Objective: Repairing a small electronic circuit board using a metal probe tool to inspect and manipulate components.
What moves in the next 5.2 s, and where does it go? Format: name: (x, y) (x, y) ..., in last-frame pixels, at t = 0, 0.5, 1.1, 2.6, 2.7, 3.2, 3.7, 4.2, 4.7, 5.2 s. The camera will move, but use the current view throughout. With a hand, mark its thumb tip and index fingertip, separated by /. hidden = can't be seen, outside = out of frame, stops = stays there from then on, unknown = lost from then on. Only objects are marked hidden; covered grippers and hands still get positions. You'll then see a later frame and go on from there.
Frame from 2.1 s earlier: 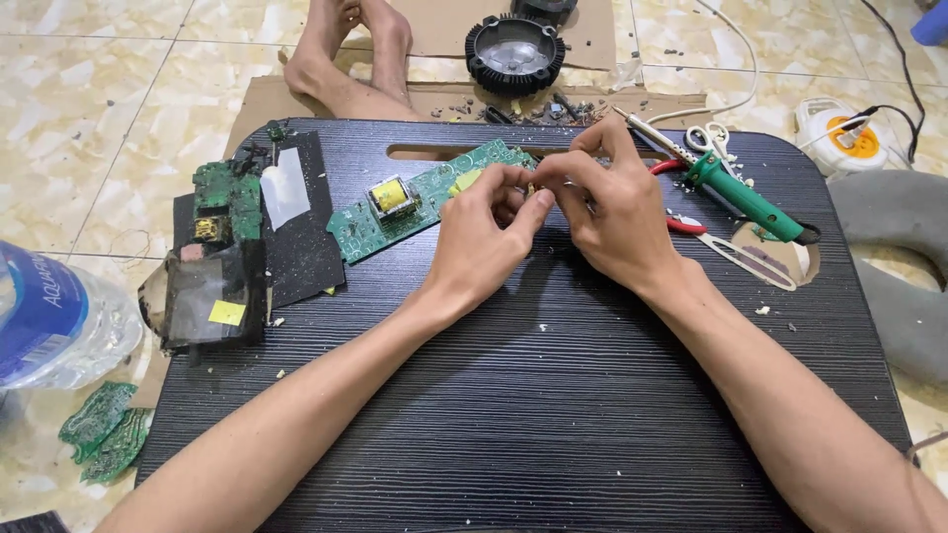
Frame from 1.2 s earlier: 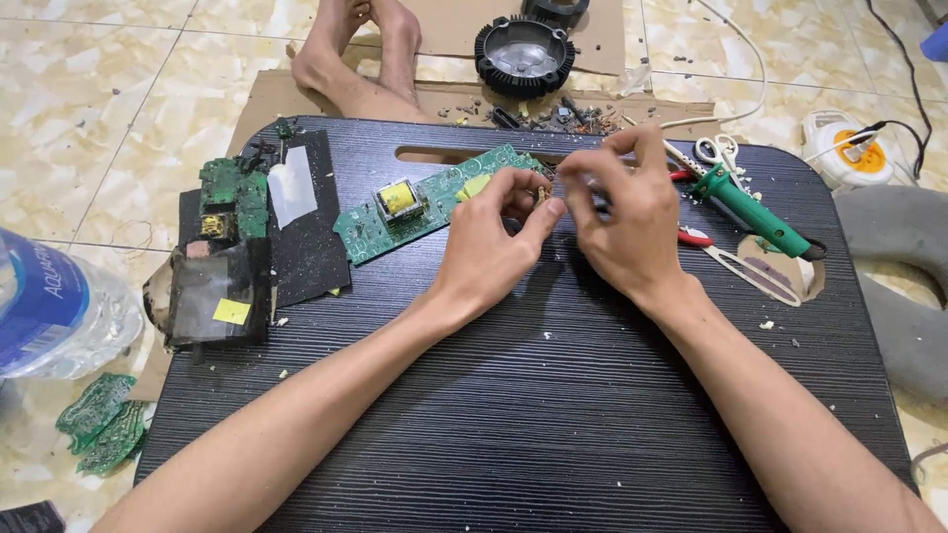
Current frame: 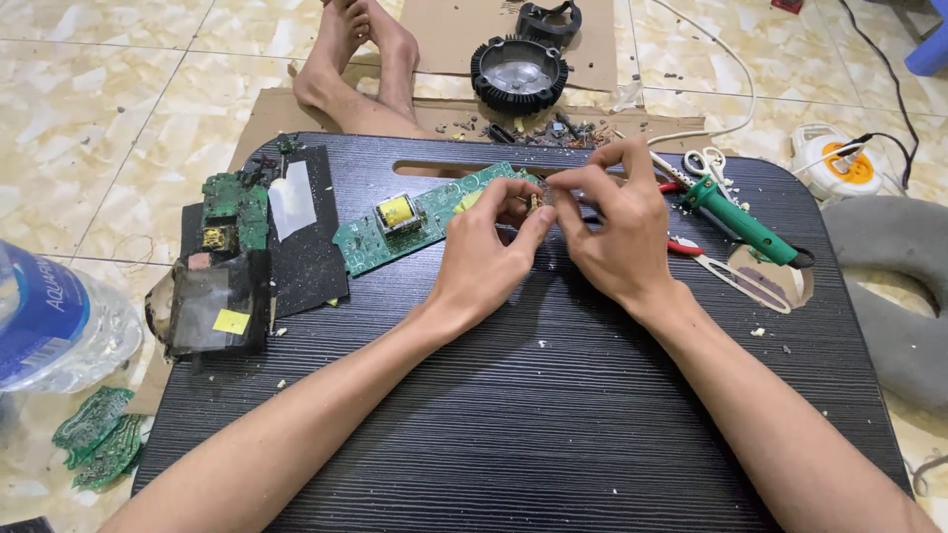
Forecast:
metal tweezers: (590, 212) (596, 198) hidden hidden hidden hidden hidden (607, 188) (609, 191) (612, 194)
right hand: (557, 182)/(548, 180) (573, 178)/(566, 146) (583, 170)/(577, 168) (595, 175)/(584, 168) (577, 182)/(570, 165) (560, 199)/(537, 190) (569, 181)/(558, 176) (597, 162)/(586, 155) (554, 187)/(537, 186) (584, 171)/(585, 146)

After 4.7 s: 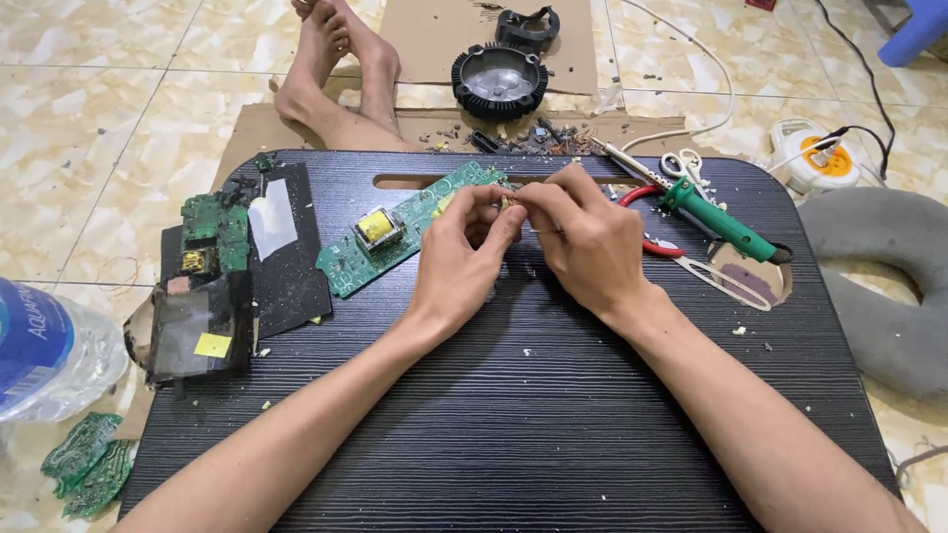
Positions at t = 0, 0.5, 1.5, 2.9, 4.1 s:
right hand: (534, 195)/(516, 194) (563, 177)/(563, 154) (577, 175)/(569, 165) (540, 196)/(523, 195) (541, 191)/(535, 192)

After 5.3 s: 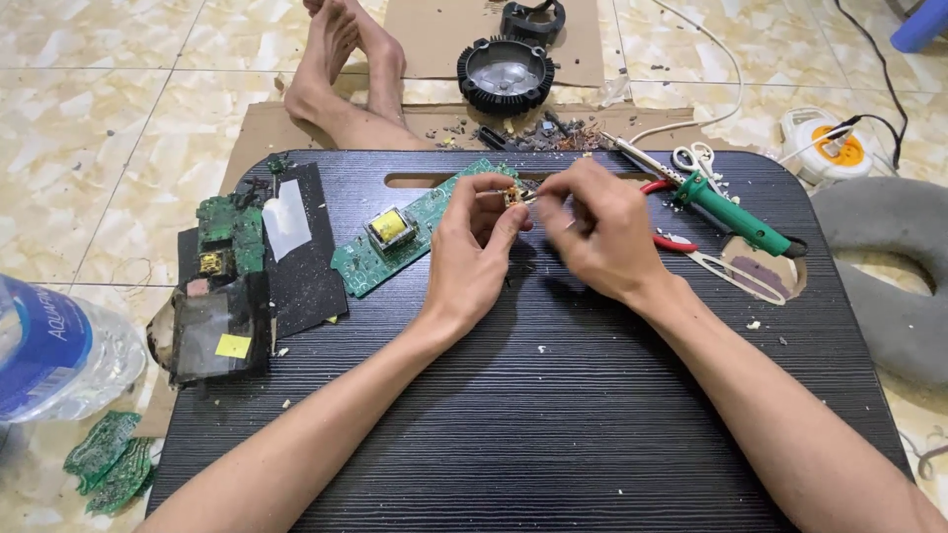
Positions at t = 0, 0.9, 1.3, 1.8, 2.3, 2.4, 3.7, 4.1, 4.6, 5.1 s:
metal tweezers: hidden hidden hidden (613, 175) (597, 186) (595, 187) (600, 189) (600, 184) (606, 176) (596, 183)
right hand: (541, 196)/(541, 196) (533, 202)/(530, 209) (589, 168)/(567, 182) (662, 124)/(590, 162) (559, 193)/(561, 178) (556, 194)/(558, 179) (558, 188)/(567, 189) (566, 175)/(568, 188) (586, 161)/(589, 177) (535, 195)/(541, 176)

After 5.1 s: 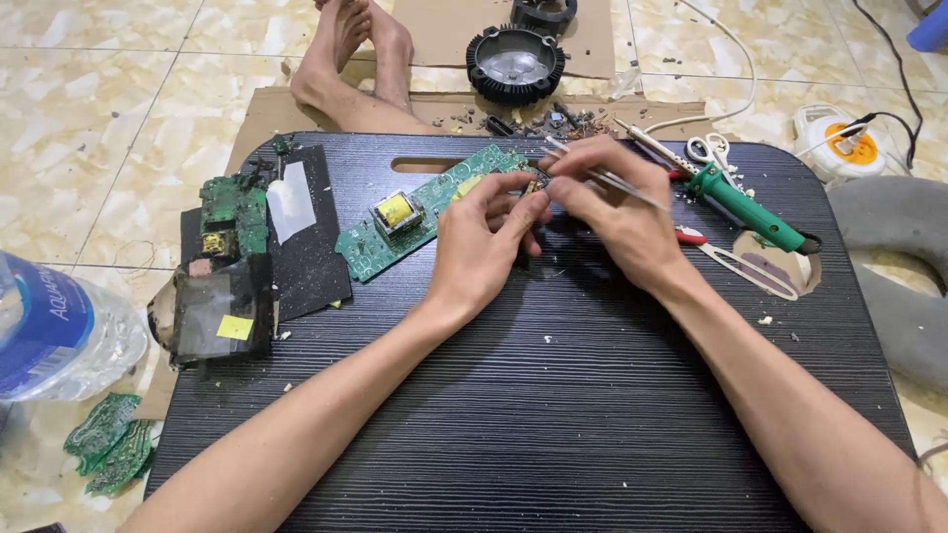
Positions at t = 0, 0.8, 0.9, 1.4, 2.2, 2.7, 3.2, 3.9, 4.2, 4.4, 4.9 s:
metal tweezers: (604, 175) (586, 189) (591, 191) (583, 188) (581, 188) (580, 193) (578, 192) (580, 191) (612, 175) (601, 172) (609, 175)
left hand: (541, 197)/(536, 180) (522, 188)/(540, 175) (521, 185)/(542, 174) (522, 187)/(542, 177) (534, 193)/(543, 177) (516, 177)/(543, 190) (520, 175)/(545, 202) (536, 190)/(544, 185) (549, 192)/(554, 185) (542, 193)/(545, 185) (542, 193)/(543, 185)
right hand: (541, 186)/(548, 167) (548, 183)/(539, 178) (553, 179)/(542, 176) (551, 184)/(542, 176) (555, 183)/(541, 172) (550, 184)/(546, 181) (546, 189)/(538, 182) (550, 188)/(537, 181) (579, 171)/(573, 161) (569, 175)/(563, 150) (582, 161)/(573, 152)

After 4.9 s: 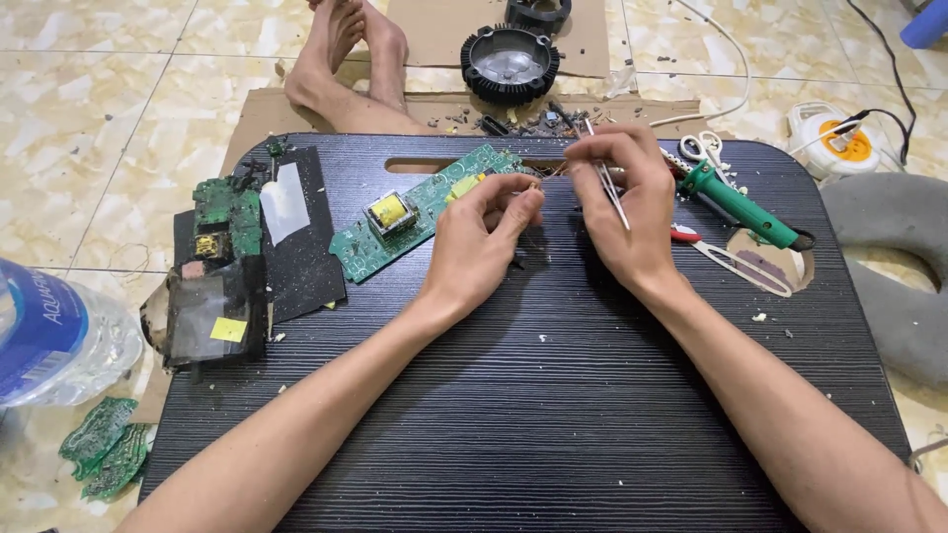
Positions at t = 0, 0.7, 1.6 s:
right hand: (577, 160)/(568, 150) (583, 161)/(574, 151) (595, 168)/(595, 141)

